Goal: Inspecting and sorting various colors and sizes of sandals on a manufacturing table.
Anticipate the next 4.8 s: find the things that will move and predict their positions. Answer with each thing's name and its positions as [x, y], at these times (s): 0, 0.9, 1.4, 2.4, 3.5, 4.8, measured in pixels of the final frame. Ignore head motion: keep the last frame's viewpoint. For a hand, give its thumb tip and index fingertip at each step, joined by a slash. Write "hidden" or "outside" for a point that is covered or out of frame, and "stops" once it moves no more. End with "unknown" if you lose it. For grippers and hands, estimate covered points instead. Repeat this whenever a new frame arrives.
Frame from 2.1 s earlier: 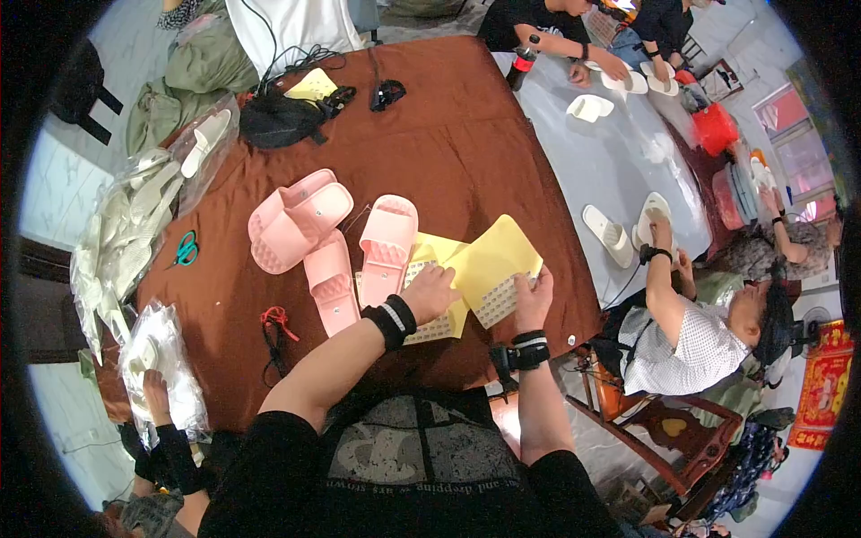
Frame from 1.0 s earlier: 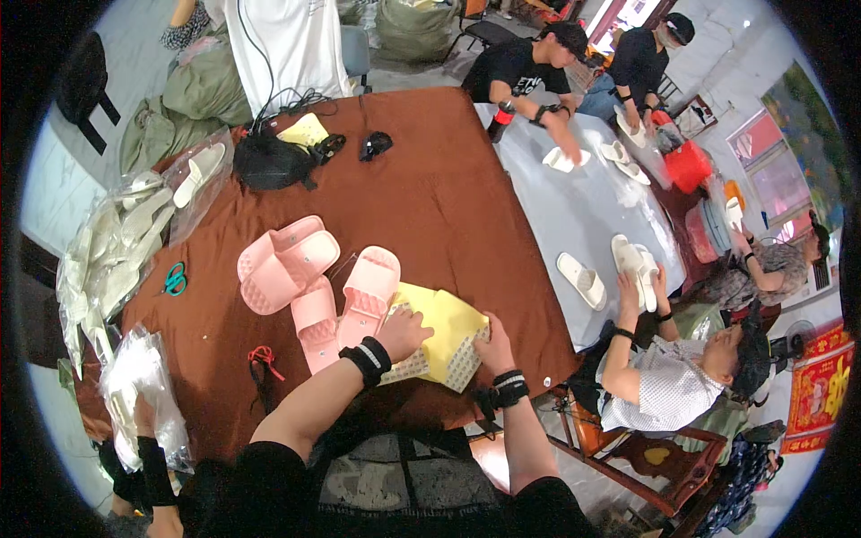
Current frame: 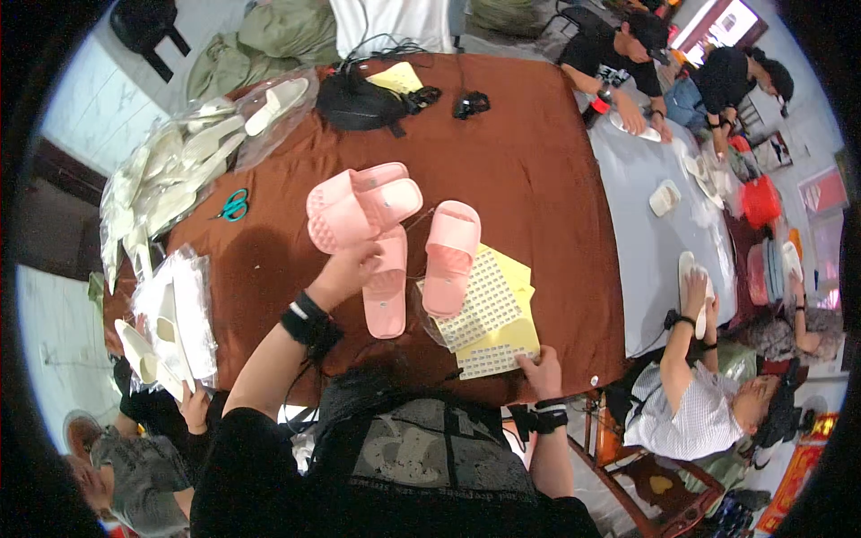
pink slide sandal: [451, 257] [451, 257] [446, 260] [446, 257] [445, 257] [421, 263]
pink slide sandal: [385, 281] [399, 278] [400, 278] [393, 270] [393, 269] [365, 289]
yellow sticker sheet, mostly peeled: [499, 343] [446, 365] stops
left hand: [378, 262]/[381, 253] [387, 297]/[380, 272] [388, 301]/[381, 273] [418, 307]/[421, 294] [425, 309]/[434, 292] [480, 315]/[485, 315]
right hand: [520, 356]/[539, 349] [485, 317]/[488, 306] [460, 293]/[457, 273] [457, 278]/[463, 275] [465, 274]/[468, 272] [468, 249]/[463, 249]

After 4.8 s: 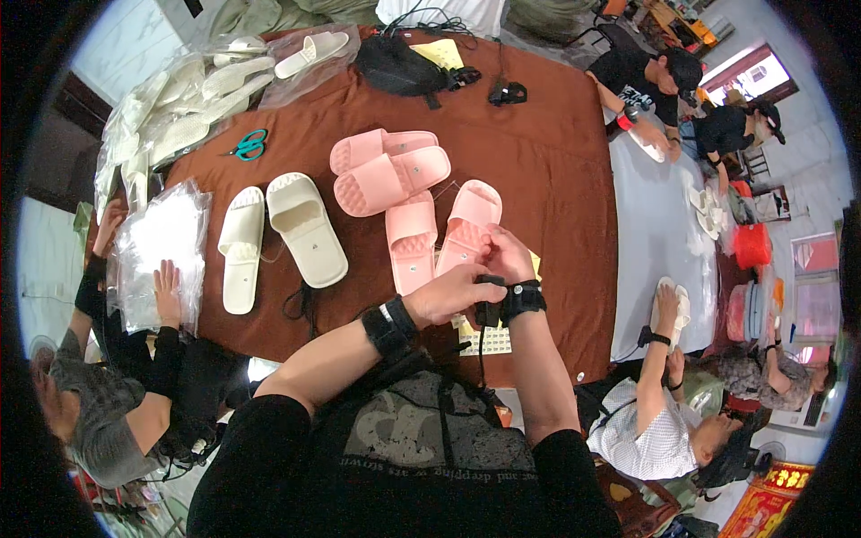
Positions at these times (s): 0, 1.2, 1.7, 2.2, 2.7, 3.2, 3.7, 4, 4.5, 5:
pink slide sandal: [391, 180] [391, 180] [402, 177] [408, 176] [380, 128] [388, 145] [492, 202] [504, 286] [432, 239] [453, 246]
pink slide sandal: [377, 145] [377, 145] [377, 145] [377, 145] [298, 149] [288, 134] [384, 129] [448, 168] [507, 223] [509, 247]
pink slide sandal: [468, 229] [468, 229] [468, 229] [468, 229] [469, 234] [481, 243] [486, 284] [485, 288] stops
left hand: [504, 292]/[504, 294] [392, 123]/[402, 123] [346, 175]/[352, 188] [375, 175]/[379, 175] [312, 151]/[328, 147] [296, 154]/[318, 147] [404, 179]/[416, 175] [447, 236]/[460, 226] [418, 216]/[417, 203] [457, 221]/[461, 200]
right hand: [492, 229]/[486, 228] [444, 264]/[430, 252] [537, 282]/[528, 277] [544, 292]/[536, 288] [481, 257]/[481, 244] [486, 258]/[485, 256] [510, 256]/[504, 246] [507, 245]/[474, 241] [546, 269]/[535, 256] [522, 294]/[524, 275]

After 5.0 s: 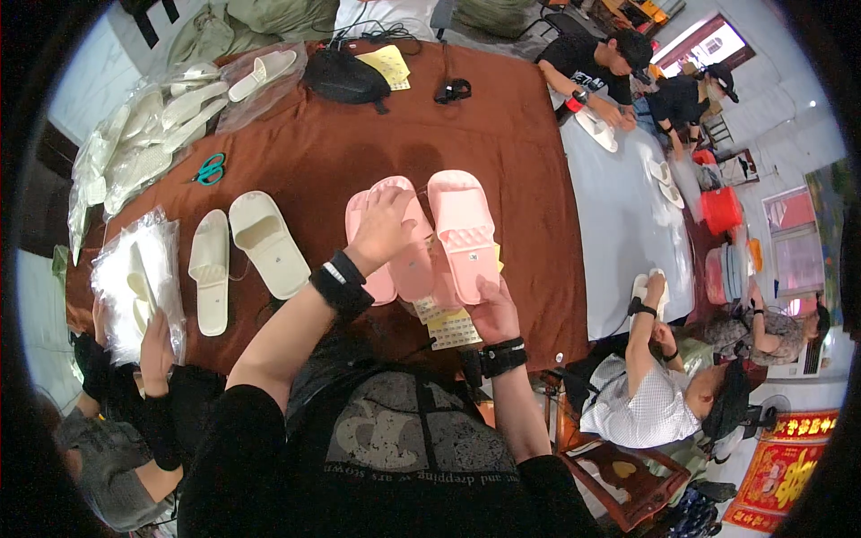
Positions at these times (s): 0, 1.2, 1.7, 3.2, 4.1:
pink slide sandal: [406, 242] [402, 223] stops
pink slide sandal: [464, 237] [434, 238] [440, 240] [436, 245] [437, 248]
left hand: [409, 218]/[411, 197] [419, 277]/[425, 266] [418, 278]/[424, 267] [425, 280]/[435, 274] [419, 274]/[428, 270]
right hand: [483, 281]/[483, 263] [443, 273]/[439, 255] [445, 275]/[442, 257] [442, 274]/[438, 262] [465, 271]/[466, 262]

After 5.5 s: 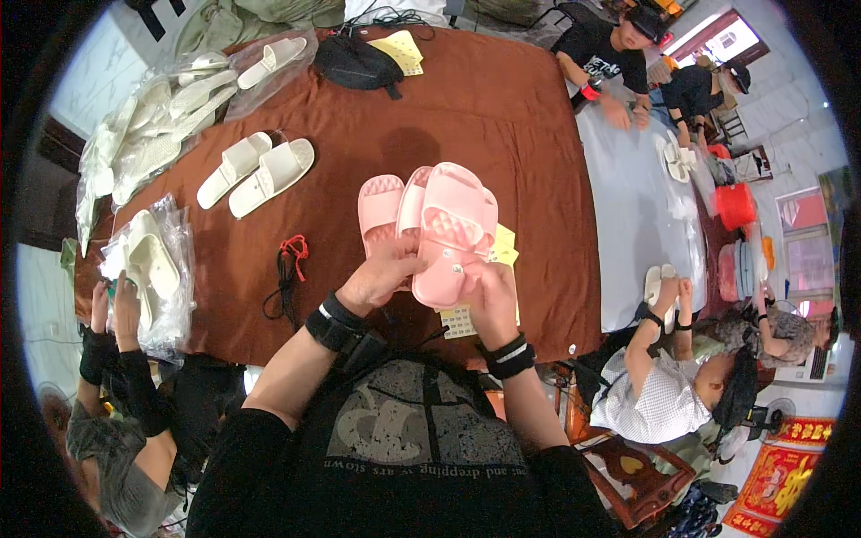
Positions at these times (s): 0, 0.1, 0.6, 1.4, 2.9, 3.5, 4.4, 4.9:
pink slide sandal: [413, 210] [414, 210] [417, 205] [409, 203] [432, 218] [421, 214] hidden hidden
pink slide sandal: [452, 234] [451, 233] [454, 231] [464, 219] [479, 227] [466, 233] [429, 230] [433, 234]
left hand: [428, 260]/[440, 252] [429, 261]/[441, 253] [426, 264]/[439, 250] [429, 266]/[442, 257] [440, 274]/[449, 262] [431, 272]/[440, 263] [406, 259]/[416, 255] [410, 264]/[420, 258]
right hand: [478, 285]/[469, 270] [490, 282]/[480, 267] [465, 306]/[452, 293] [469, 272]/[471, 262] [470, 267]/[466, 256] [476, 273]/[483, 263] [533, 282]/[539, 278] [513, 298]/[513, 292]

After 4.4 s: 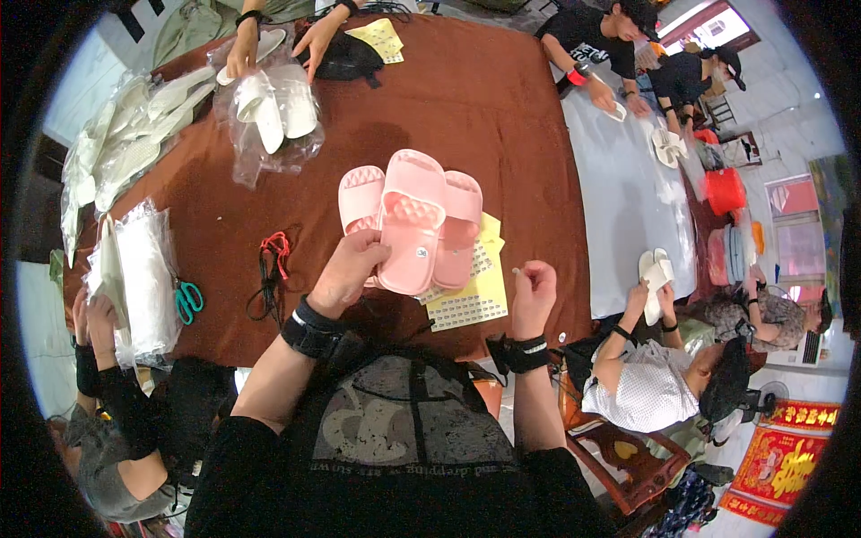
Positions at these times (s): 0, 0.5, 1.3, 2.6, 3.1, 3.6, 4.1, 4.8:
pink slide sandal: [410, 222] [412, 225] [415, 227] [415, 231] [420, 233] [429, 234] [428, 232] [412, 227]
left hand: [388, 253]/[398, 248] [392, 257]/[402, 251] [395, 257]/[407, 251] [395, 261]/[407, 251] [396, 263]/[407, 253] [401, 266]/[413, 256] [403, 266]/[413, 256] [389, 262]/[402, 249]
right hand: [519, 271]/[525, 267] [499, 287]/[500, 280] [492, 319]/[485, 311] [505, 296]/[509, 285] [506, 289]/[509, 282] [438, 271]/[430, 269] [454, 256]/[432, 260] [498, 277]/[494, 280]

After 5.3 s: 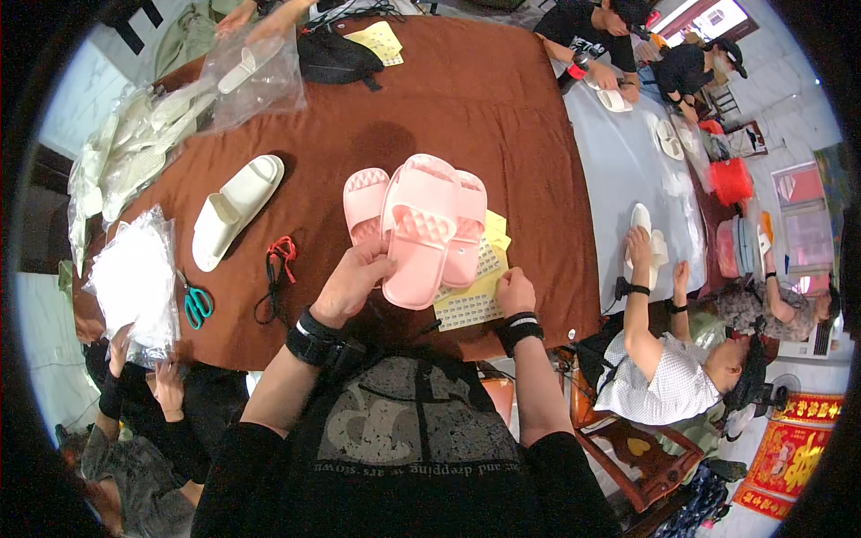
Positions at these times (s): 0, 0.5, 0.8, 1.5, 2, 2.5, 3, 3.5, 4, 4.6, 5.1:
pink slide sandal: hidden hidden hidden [389, 207] [408, 217] [394, 204] [389, 206] [393, 208] stops
pink slide sandal: [420, 231] [420, 233] [418, 234] [437, 230] [458, 219] [451, 184] [469, 176] stops
left hand: [394, 267]/[405, 253] [396, 268]/[408, 250] [395, 268]/[405, 253] [405, 265]/[416, 258] [409, 257]/[413, 247] [397, 240]/[405, 223] [380, 241]/[388, 229] [380, 245]/[384, 233] [379, 247]/[382, 236] [381, 251]/[386, 236] [380, 252]/[386, 244]
right hand: [504, 276]/[507, 277] [509, 275]/[509, 274] [512, 275]/[513, 273] [504, 273]/[501, 272] [463, 275]/[452, 264] [484, 239]/[474, 229] [490, 300]/[492, 292] [484, 302]/[486, 291] [484, 300]/[487, 288] [485, 300]/[486, 288] [502, 264]/[507, 250]

